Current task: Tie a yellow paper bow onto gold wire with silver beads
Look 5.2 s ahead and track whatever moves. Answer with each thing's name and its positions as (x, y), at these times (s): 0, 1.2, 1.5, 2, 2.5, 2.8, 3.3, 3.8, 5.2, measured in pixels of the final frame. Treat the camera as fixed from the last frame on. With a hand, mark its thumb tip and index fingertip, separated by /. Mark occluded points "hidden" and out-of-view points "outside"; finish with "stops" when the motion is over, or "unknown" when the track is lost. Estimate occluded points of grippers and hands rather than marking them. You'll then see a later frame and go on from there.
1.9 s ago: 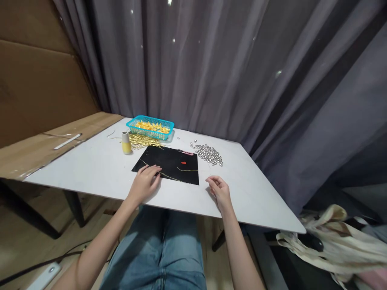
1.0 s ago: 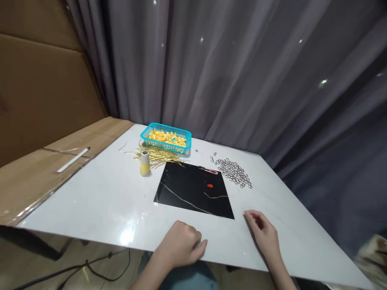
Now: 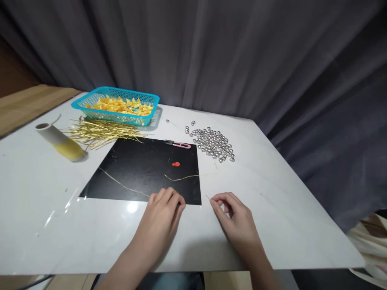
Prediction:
long gold wire tie: (134, 190) (138, 192) (140, 189) (143, 185) (140, 189) (139, 192) (134, 200) stops
thin needle-like wire: (208, 197) (186, 205) (185, 205) (195, 202) (206, 199) stops
left hand: (181, 203)/(183, 210) (178, 202)/(181, 208) (182, 210)/(187, 207) (177, 209)/(181, 217) (173, 213)/(176, 223) (169, 216)/(173, 228) (166, 226)/(170, 233) (161, 217)/(164, 229) (159, 222)/(160, 236)
right hand: (214, 200)/(213, 204) (190, 202)/(187, 213) (190, 203)/(187, 213) (188, 212)/(183, 204) (183, 212)/(177, 216) (183, 215)/(181, 226) (179, 223)/(177, 237) (184, 211)/(177, 208) (170, 218)/(167, 229)

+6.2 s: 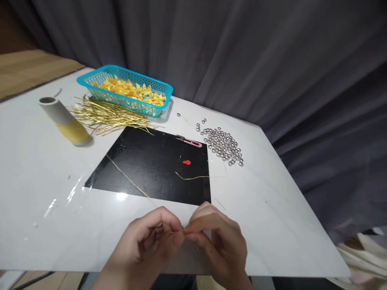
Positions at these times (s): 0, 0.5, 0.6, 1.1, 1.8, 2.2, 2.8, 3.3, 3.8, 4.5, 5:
long gold wire tie: (145, 194) (144, 193) (144, 194) (145, 195) (135, 188) (127, 182) stops
pink thread snips: (190, 142) (190, 142) (190, 142) (190, 142) (190, 142) (186, 140) (193, 169) (169, 209) stops
left hand: (187, 228)/(176, 241) (176, 229)/(179, 242) (177, 232)/(182, 236) (173, 229)/(179, 239) (164, 210)/(166, 221) (156, 194)/(155, 201) (153, 193)/(154, 204) (154, 194)/(156, 202) stops
right hand: (188, 232)/(185, 237) (191, 230)/(186, 240) (190, 228)/(189, 238) (203, 220)/(193, 234) (206, 167)/(203, 161) (186, 143)/(187, 140) (190, 161)/(182, 162) (166, 196)/(161, 222) (163, 194)/(156, 218) stops

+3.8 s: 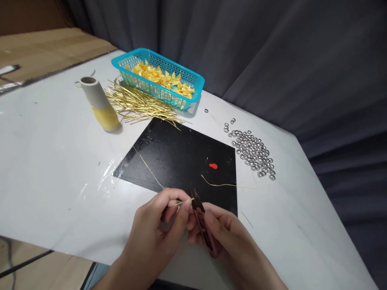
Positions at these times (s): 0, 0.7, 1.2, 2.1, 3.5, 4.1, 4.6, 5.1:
long gold wire tie: (157, 180) (157, 181) (158, 181) (161, 183) (161, 186) (151, 173) (147, 119) hidden
pink thread snips: (204, 224) (203, 222) (203, 222) (229, 173) (239, 182) stops
thin needle-like wire: (248, 220) (248, 220) (248, 220) hidden hidden (199, 183) hidden hidden
left hand: (187, 200)/(188, 207) (187, 201)/(187, 208) (187, 201)/(188, 209) (191, 206)/(187, 212) (193, 212)/(188, 214) (171, 170)/(171, 171) (155, 120)/(151, 117) (148, 123)/(147, 115)
right hand: (202, 206)/(189, 229) (200, 207)/(189, 229) (199, 206)/(189, 225) (224, 174)/(220, 164) (234, 231)/(235, 234) (203, 191)/(203, 193) (147, 132)/(151, 125) (166, 134)/(170, 124)

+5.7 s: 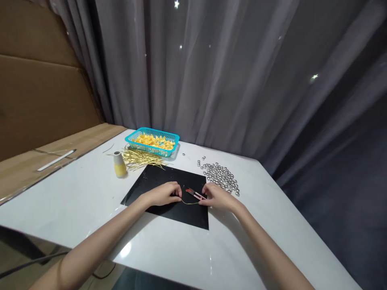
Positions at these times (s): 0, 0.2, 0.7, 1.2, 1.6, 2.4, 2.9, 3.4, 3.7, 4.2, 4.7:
short gold wire tie: (190, 203) (191, 198) (193, 192) (189, 177) (196, 177) (204, 174) (196, 172) (196, 170) (200, 166) (203, 162) (204, 163)
left hand: (183, 200)/(183, 195) (181, 200)/(179, 202) (178, 185)/(175, 190) (194, 148)/(191, 154) (198, 156)/(195, 161) (206, 162)/(198, 169) (205, 161)/(197, 168) (197, 157)/(195, 163) (197, 156)/(196, 160) (207, 156)/(206, 161) (206, 159)/(202, 166)
right hand: (201, 201)/(204, 195) (200, 189)/(199, 185) (184, 184)/(181, 179) (198, 157)/(199, 154) (194, 165)/(193, 167) (208, 152)/(213, 166) (208, 151)/(202, 154) (203, 153)/(197, 153) (200, 158)/(198, 161) (207, 152)/(206, 158) (210, 150)/(211, 155)

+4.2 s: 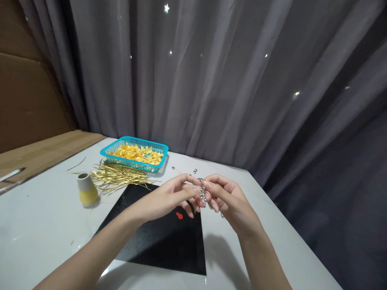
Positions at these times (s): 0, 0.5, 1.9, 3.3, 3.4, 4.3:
short gold wire tie: (199, 192) (200, 192) (182, 200) (180, 196) (180, 196) (181, 184)
left hand: (206, 187)/(203, 190) (204, 190)/(198, 197) (203, 190)/(195, 196) (197, 179)/(192, 185) (198, 179)/(193, 185) (191, 177)/(185, 189)

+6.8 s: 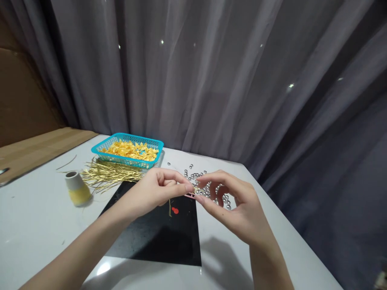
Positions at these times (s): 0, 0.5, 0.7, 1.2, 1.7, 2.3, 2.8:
short gold wire tie: (171, 199) (171, 201) (169, 199) (168, 199) (191, 216) (193, 189) (193, 191)
left hand: (196, 186)/(190, 195) (196, 187)/(190, 195) (196, 185)/(189, 195) (191, 188)/(185, 196) (198, 201)/(194, 206) (196, 187)/(190, 197) (195, 190)/(189, 200)
right hand: (199, 197)/(198, 185) (202, 193)/(195, 191) (203, 193)/(196, 194) (205, 194)/(202, 198) (202, 197)/(199, 199) (207, 197)/(196, 190) (203, 190)/(196, 194)

